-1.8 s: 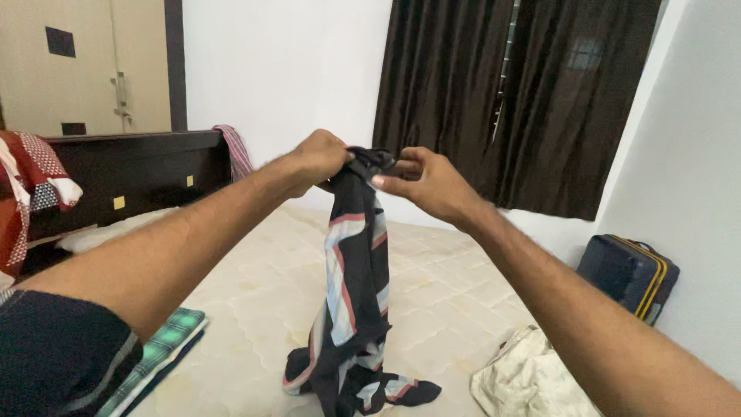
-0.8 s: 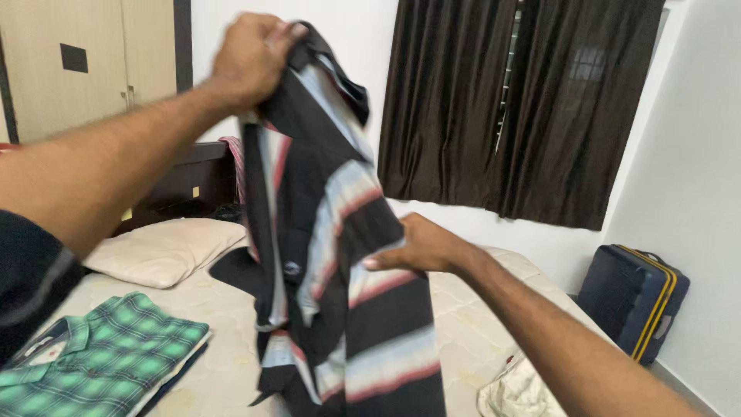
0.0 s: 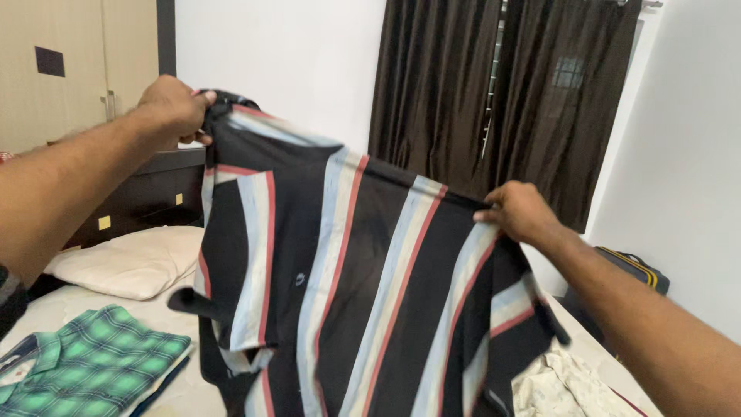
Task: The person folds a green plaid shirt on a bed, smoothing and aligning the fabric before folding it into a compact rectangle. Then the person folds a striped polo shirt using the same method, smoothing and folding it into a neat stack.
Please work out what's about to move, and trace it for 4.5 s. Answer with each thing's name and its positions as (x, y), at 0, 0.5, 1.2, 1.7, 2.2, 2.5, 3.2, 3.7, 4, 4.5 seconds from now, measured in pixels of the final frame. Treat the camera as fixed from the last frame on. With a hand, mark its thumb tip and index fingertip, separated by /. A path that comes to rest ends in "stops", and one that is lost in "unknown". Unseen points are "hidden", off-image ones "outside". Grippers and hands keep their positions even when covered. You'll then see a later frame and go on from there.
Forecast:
black striped polo shirt: (353, 278) (339, 290) (343, 248) (346, 376) (354, 396) (357, 391) (350, 400) outside (343, 412) (347, 387)
left hand: (212, 97)/(201, 122) (234, 146)/(238, 157) (288, 210)/(270, 184) (252, 408)/(259, 372) outside outside outside (301, 378)/(303, 360) (303, 386)/(286, 357) (295, 332)/(287, 311)
right hand: (474, 216)/(485, 201) (432, 248)/(436, 246) (454, 243)/(446, 231) outside outside outside outside (384, 405)/(385, 393) (361, 393)/(380, 364) (410, 342)/(423, 327)

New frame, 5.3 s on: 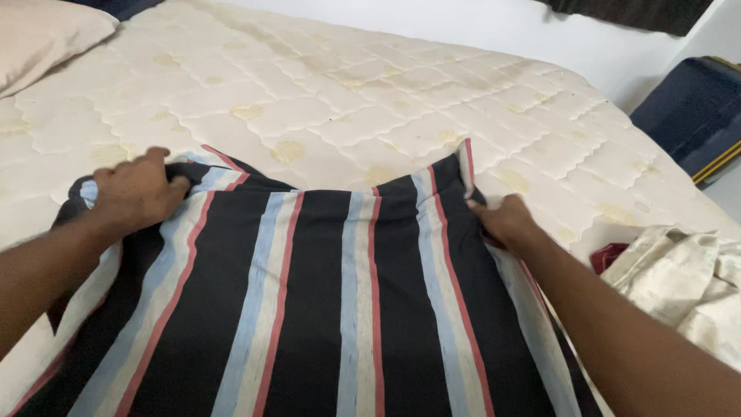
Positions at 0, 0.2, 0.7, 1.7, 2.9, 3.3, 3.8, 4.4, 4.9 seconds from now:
black striped polo shirt: (318, 307) (319, 303) (320, 303) (326, 320) (440, 375) (458, 336) (456, 314) (453, 343) outside
left hand: (186, 188)/(161, 159) (171, 191)/(168, 179) (279, 258)/(283, 227) (326, 291)/(299, 264) (530, 368)/(531, 318) (560, 312)/(569, 280) (531, 211)/(536, 210) (559, 361)/(565, 297) outside
right hand: (474, 208)/(500, 210) (487, 206)/(491, 213) (430, 237)/(426, 224) (556, 285)/(567, 275) (676, 392)/(687, 392) (693, 343)/(678, 322) (570, 342)/(597, 316) (584, 393)/(606, 342) outside

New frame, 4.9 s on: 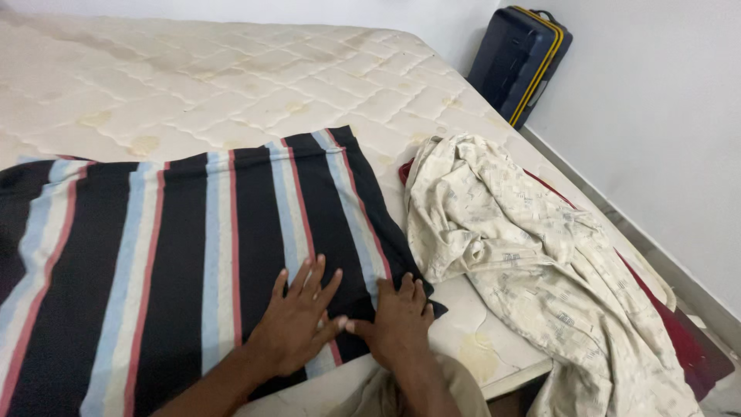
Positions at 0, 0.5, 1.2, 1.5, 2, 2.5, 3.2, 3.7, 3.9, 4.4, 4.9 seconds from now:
black striped polo shirt: (197, 266) (194, 272) (144, 241) (163, 231) (166, 222) (160, 224) (179, 228) (160, 226) (159, 229) (169, 224) (124, 230)
left hand: (347, 319)/(336, 271) outside/(190, 347) outside outside outside (28, 322)/(34, 284) outside outside (20, 317)/(8, 267) outside outside
right hand: (340, 326)/(382, 273) (335, 349)/(300, 317) (340, 272)/(320, 264) (372, 232)/(356, 226) (376, 196)/(370, 190) (255, 282)/(265, 247) (344, 245)/(363, 215) (125, 274)/(121, 243) (64, 297)/(77, 262) (49, 290)/(74, 237) outside

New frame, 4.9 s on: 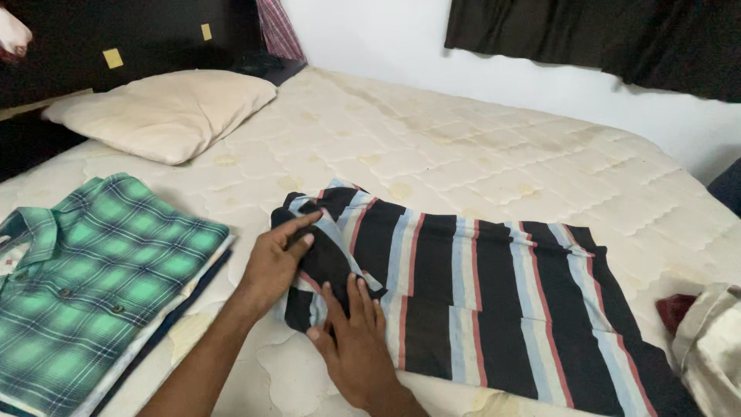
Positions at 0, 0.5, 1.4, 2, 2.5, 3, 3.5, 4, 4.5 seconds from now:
black striped polo shirt: (440, 301) (441, 286) (438, 287) (437, 289) (437, 285) (440, 294) stops
left hand: (310, 244)/(317, 221) (304, 280)/(296, 242) (286, 258)/(295, 271) (252, 248)/(246, 248) (258, 231)/(261, 233) (287, 256)/(261, 235) (322, 308)/(307, 253) (297, 280)/(306, 274) (314, 269)/(297, 267)
right hand: (313, 329)/(329, 289) (366, 273)/(381, 244) (347, 262)/(354, 246) (356, 255)/(363, 251) (350, 254)/(359, 253) (354, 249)/(356, 239) (364, 240)/(363, 233) (399, 359)/(380, 333) (381, 294)/(401, 300)

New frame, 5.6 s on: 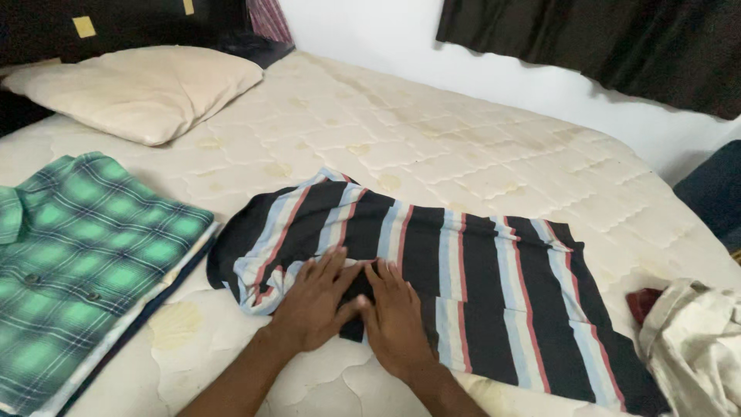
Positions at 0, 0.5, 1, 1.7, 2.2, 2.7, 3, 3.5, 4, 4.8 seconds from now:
black striped polo shirt: (423, 290) (423, 286) (416, 266) (408, 276) (409, 283) (411, 293) (409, 300) (414, 307) (419, 318) (453, 306)
left hand: (361, 301)/(357, 260) (352, 328)/(338, 278) (332, 208)/(339, 196) (325, 199)/(310, 191) (312, 189)/(307, 190) (314, 253)/(306, 224) (286, 243)/(280, 249) (317, 240)/(307, 213) (443, 290)/(452, 277) (554, 327)/(568, 308)
right hand: (366, 300)/(373, 269) (545, 340)/(564, 307) (508, 254)/(508, 228) (489, 244)/(492, 229) (437, 238)/(443, 223) (441, 279)/(440, 259) (464, 285)/(465, 266) (544, 306)/(544, 288) (584, 308)/(586, 283) (618, 309)/(604, 314)

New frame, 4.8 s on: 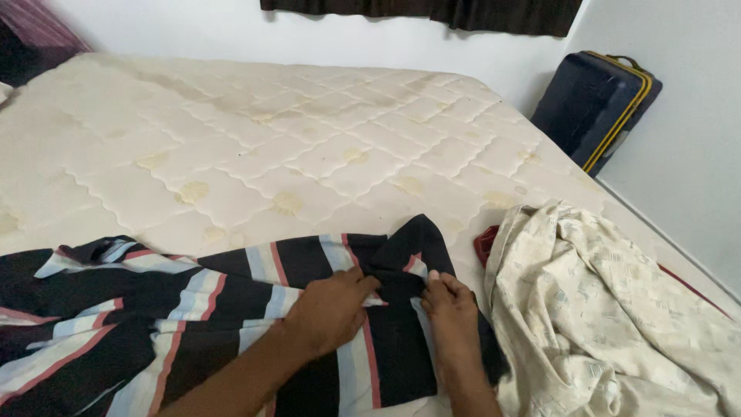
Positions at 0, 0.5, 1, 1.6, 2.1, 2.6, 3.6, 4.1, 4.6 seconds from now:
black striped polo shirt: (232, 330) (285, 324) (297, 317) (332, 304) (322, 303) (236, 314) (166, 335) (127, 330) (112, 343)
left hand: (360, 313)/(375, 283) (374, 259)/(366, 229) (389, 252)/(402, 223) (436, 221)/(431, 224) (357, 292)/(355, 248) (227, 330)/(227, 301) (16, 339)/(8, 283) outside outside
right hand: (431, 266)/(427, 273) (439, 264)/(423, 273) (417, 268)/(427, 270) (445, 268)/(420, 283) (457, 254)/(502, 243) (321, 311)/(334, 283) (99, 279)/(156, 273) outside/(34, 308) outside

